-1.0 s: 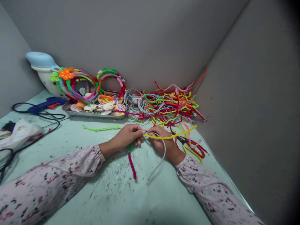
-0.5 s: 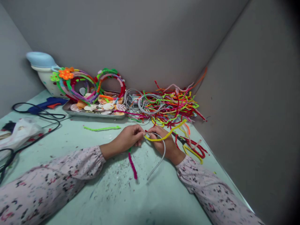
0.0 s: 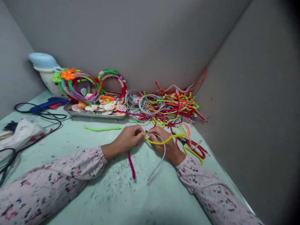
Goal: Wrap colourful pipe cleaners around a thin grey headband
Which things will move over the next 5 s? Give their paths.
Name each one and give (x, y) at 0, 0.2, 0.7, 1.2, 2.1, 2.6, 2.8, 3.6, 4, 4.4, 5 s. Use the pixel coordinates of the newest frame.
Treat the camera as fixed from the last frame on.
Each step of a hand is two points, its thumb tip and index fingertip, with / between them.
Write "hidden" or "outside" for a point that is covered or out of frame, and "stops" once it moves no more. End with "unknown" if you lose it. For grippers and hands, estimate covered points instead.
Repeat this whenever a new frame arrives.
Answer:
grey headband partly wrapped in magenta and green: (151, 133) (151, 133) (151, 133) (151, 132) (151, 133) (150, 136) (150, 137) (151, 138) (151, 137) (148, 126) (147, 135)
yellow pipe cleaner: (165, 141) (165, 142) (160, 151) (159, 151) (160, 156) (166, 159) (166, 159) (165, 156) (166, 155) (159, 116) (156, 116)
left hand: (146, 134)/(144, 136) (146, 134)/(144, 137) (145, 135)/(144, 137) (146, 135)/(146, 135) (146, 135)/(145, 136) (145, 138)/(144, 138) (145, 140)/(143, 139) (146, 133)/(145, 136) (145, 134)/(143, 139) (142, 125)/(139, 129) (141, 126)/(141, 126)
right hand: (151, 135)/(148, 135) (152, 135)/(149, 135) (151, 135)/(149, 134) (151, 134)/(149, 132) (150, 136)/(147, 136) (150, 139)/(147, 138) (149, 140)/(146, 139) (149, 138)/(145, 136) (149, 138)/(146, 134) (168, 127)/(163, 124) (156, 131)/(152, 129)

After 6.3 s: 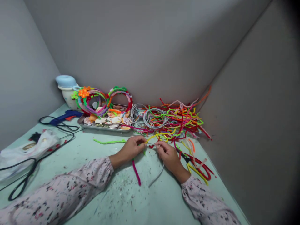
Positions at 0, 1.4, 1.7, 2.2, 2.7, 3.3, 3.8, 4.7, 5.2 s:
yellow pipe cleaner: (165, 134) (166, 144) (165, 140) (167, 152) (166, 147) (168, 153) (167, 155) (163, 167) (162, 167)
left hand: (147, 145)/(148, 145) (144, 146)/(146, 145) (144, 146)/(146, 144) (144, 146)/(146, 145) (146, 142)/(146, 143) (148, 143)/(143, 150) stops

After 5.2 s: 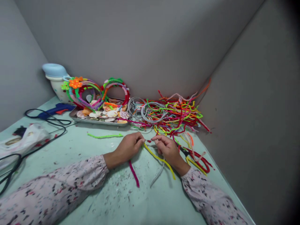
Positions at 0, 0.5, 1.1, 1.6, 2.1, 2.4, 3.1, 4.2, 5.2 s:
yellow pipe cleaner: (162, 160) (161, 152) (161, 161) (162, 162) (167, 166) (168, 167) (168, 168) (166, 167) (165, 159)
left hand: (145, 139)/(144, 144) (144, 137)/(143, 142) (148, 145)/(148, 140) (148, 142)/(146, 144) (147, 144)/(145, 145) (147, 145)/(145, 146) (145, 148)/(145, 148) (146, 149)/(143, 149) (145, 146)/(148, 145)
right hand: (156, 141)/(152, 140) (154, 139)/(152, 140) (151, 145)/(149, 140) (153, 145)/(150, 141) (153, 145)/(150, 143) (153, 146)/(150, 145) (153, 147)/(150, 145) (153, 148)/(149, 147) (153, 144)/(151, 140)

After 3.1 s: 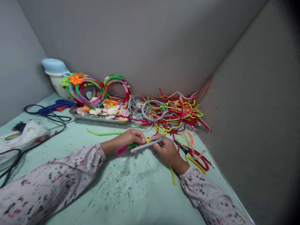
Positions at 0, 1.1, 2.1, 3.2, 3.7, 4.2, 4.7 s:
grey headband partly wrapped in magenta and green: (152, 140) (151, 142) (151, 142) (150, 131) (149, 136) stops
yellow pipe cleaner: (168, 163) (167, 163) (165, 155) (153, 118) (154, 121) stops
left hand: (145, 143)/(145, 143) (147, 144)/(144, 145) (145, 141)/(148, 140) (143, 129)/(144, 130) (146, 132)/(145, 135) stops
right hand: (153, 143)/(150, 141) (153, 144)/(149, 142) (154, 140)/(151, 136) (162, 131)/(155, 131) (156, 137)/(152, 136) (154, 137)/(150, 138) (153, 137)/(151, 137)

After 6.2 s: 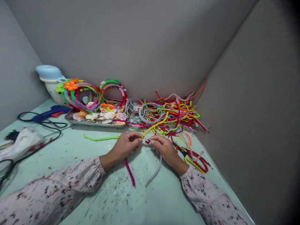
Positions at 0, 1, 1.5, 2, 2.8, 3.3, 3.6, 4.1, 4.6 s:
yellow pipe cleaner: (157, 124) (164, 138) (163, 136) (164, 142) (165, 143) (164, 150) (164, 150) (160, 159) (160, 159)
left hand: (142, 140)/(143, 138) (141, 140)/(143, 140) (139, 141)/(144, 139) (138, 141)/(144, 139) (144, 138)/(140, 144) stops

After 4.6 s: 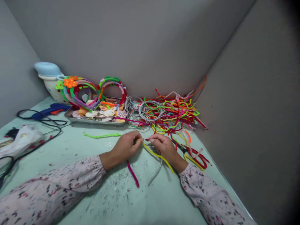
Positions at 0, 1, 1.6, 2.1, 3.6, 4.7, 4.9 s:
grey headband partly wrapped in magenta and green: (147, 139) (146, 139) (146, 140) (148, 137) (148, 147) (148, 137) (149, 140)
yellow pipe cleaner: (160, 156) (155, 153) (153, 150) (156, 151) (163, 164) (153, 126) (153, 129)
left hand: (142, 140)/(141, 143) (141, 140)/(140, 143) (140, 139)/(141, 138) (142, 138)/(142, 141) (143, 149)/(142, 150) (142, 136)/(142, 137) (145, 139)/(144, 140)
right hand: (151, 139)/(149, 141) (151, 140)/(148, 141) (152, 138)/(149, 139) (151, 140)/(149, 138) (148, 149)/(144, 148) (158, 135)/(148, 139) (153, 139)/(147, 140)

